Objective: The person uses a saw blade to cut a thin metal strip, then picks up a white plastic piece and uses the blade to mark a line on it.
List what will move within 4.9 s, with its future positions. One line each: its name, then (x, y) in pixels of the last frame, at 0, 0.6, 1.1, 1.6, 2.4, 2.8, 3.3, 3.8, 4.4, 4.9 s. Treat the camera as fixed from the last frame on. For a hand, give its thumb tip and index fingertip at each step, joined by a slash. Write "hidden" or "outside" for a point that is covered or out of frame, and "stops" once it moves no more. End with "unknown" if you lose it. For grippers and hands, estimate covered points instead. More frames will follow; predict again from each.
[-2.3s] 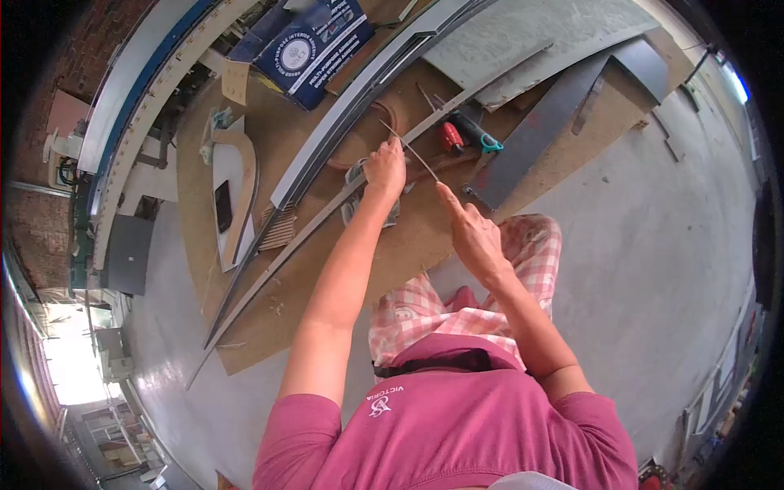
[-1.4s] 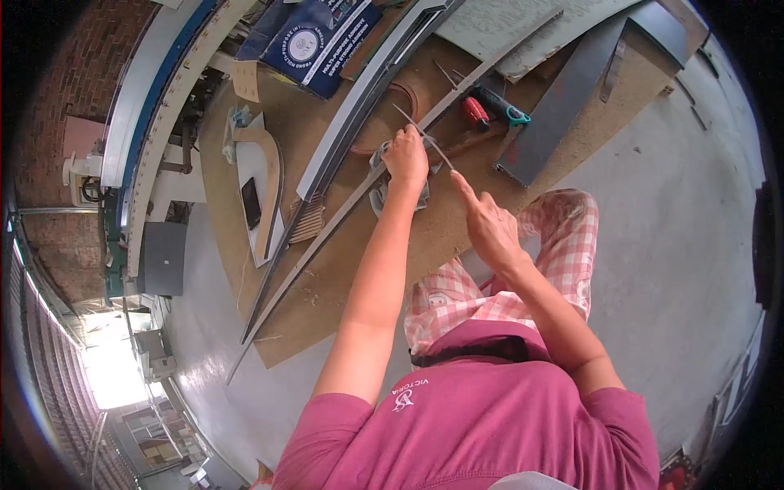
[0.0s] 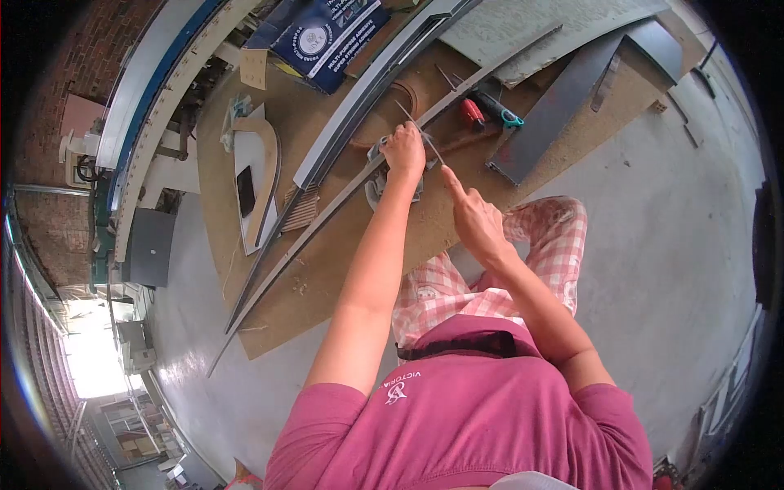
long flat metal file: (425, 137) (430, 147) (424, 138) (430, 147) (422, 135) (422, 134) (427, 140) (423, 134) (424, 138) (438, 148)

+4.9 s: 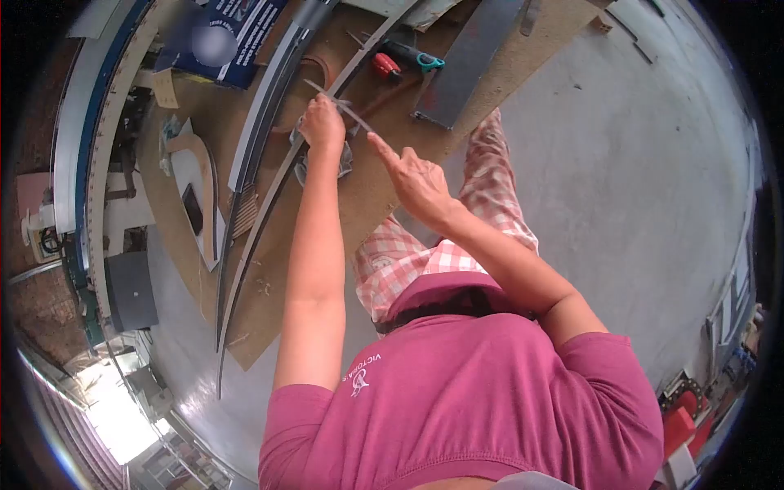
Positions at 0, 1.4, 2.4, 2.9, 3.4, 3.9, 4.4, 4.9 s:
long flat metal file: (349, 113) (347, 114) (354, 122) (336, 110) (345, 114) (334, 106) (347, 114) (338, 108)
right hand: (401, 172)/(376, 136) (405, 167)/(376, 136) (409, 169)/(379, 137) (391, 159)/(370, 130) (411, 172)/(380, 138) (402, 163)/(369, 126) (413, 171)/(383, 136) (407, 166)/(378, 132)

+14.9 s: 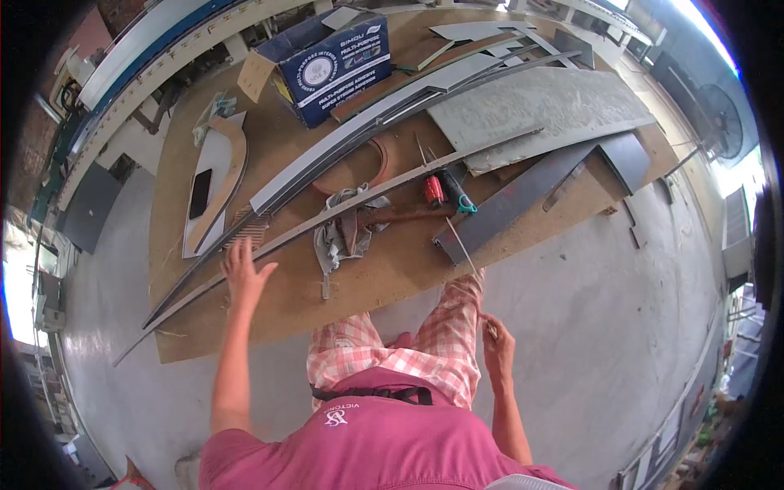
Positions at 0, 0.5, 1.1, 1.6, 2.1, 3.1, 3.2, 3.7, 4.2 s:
long flat metal file: (466, 255) (464, 252) (512, 273) (521, 273) (477, 259) (492, 247) (486, 259) (454, 245) (445, 248)
long thin gray strip: (328, 214) (342, 194) (358, 179) (311, 207) (302, 210) (373, 165) stops
left hand: (274, 265)/(248, 238) (257, 253)/(251, 238) (440, 146)/(438, 141) (384, 175)/(370, 156) (266, 245)/(260, 230) (335, 161)/(310, 132) (314, 173)/(289, 149) (311, 174)/(295, 153) (274, 211)/(262, 183)
right hand: (484, 326)/(485, 316) (482, 327)/(480, 317) (497, 332)/(496, 322) (498, 335)/(496, 325) (466, 324)/(464, 315) (485, 306)/(484, 296) (482, 307)/(481, 298) (469, 326)/(470, 312) (467, 327)/(466, 311)

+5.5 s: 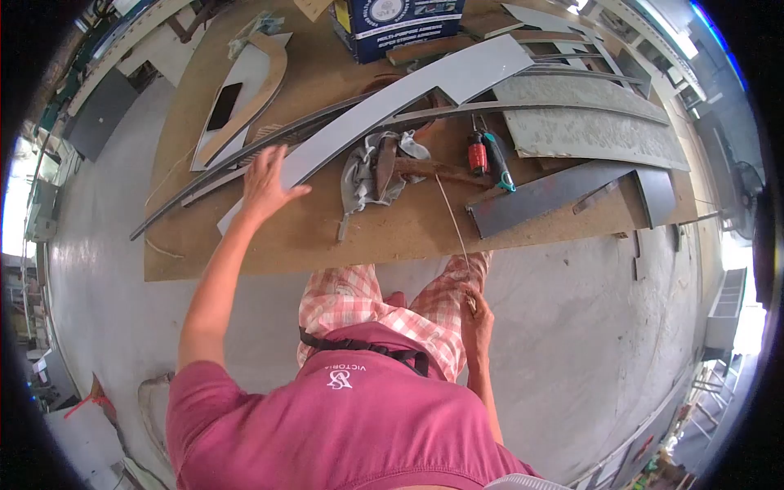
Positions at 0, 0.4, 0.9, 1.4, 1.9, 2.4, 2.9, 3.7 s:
long flat metal file: (453, 220) (473, 234) (461, 228) (631, 244) (604, 257) (568, 295) (551, 275) (510, 247)
long white notched panel: (382, 104) (386, 101) (387, 134) (418, 171) (400, 197) (405, 135) (397, 130) (358, 99)
left hand: (304, 189)/(282, 144) (316, 163)/(305, 133) (279, 197)/(274, 160) (278, 176)/(296, 135) (286, 181)/(296, 142) (317, 78)/(333, 59) (341, 100)/(332, 83) (382, 195)/(387, 195)
right hand: (463, 299)/(464, 286) (473, 313)/(477, 299) (468, 306)/(471, 292) (587, 280)/(585, 276) (580, 297)/(570, 305) (520, 327)/(513, 327) (494, 308)/(488, 314) (459, 304)/(451, 298)

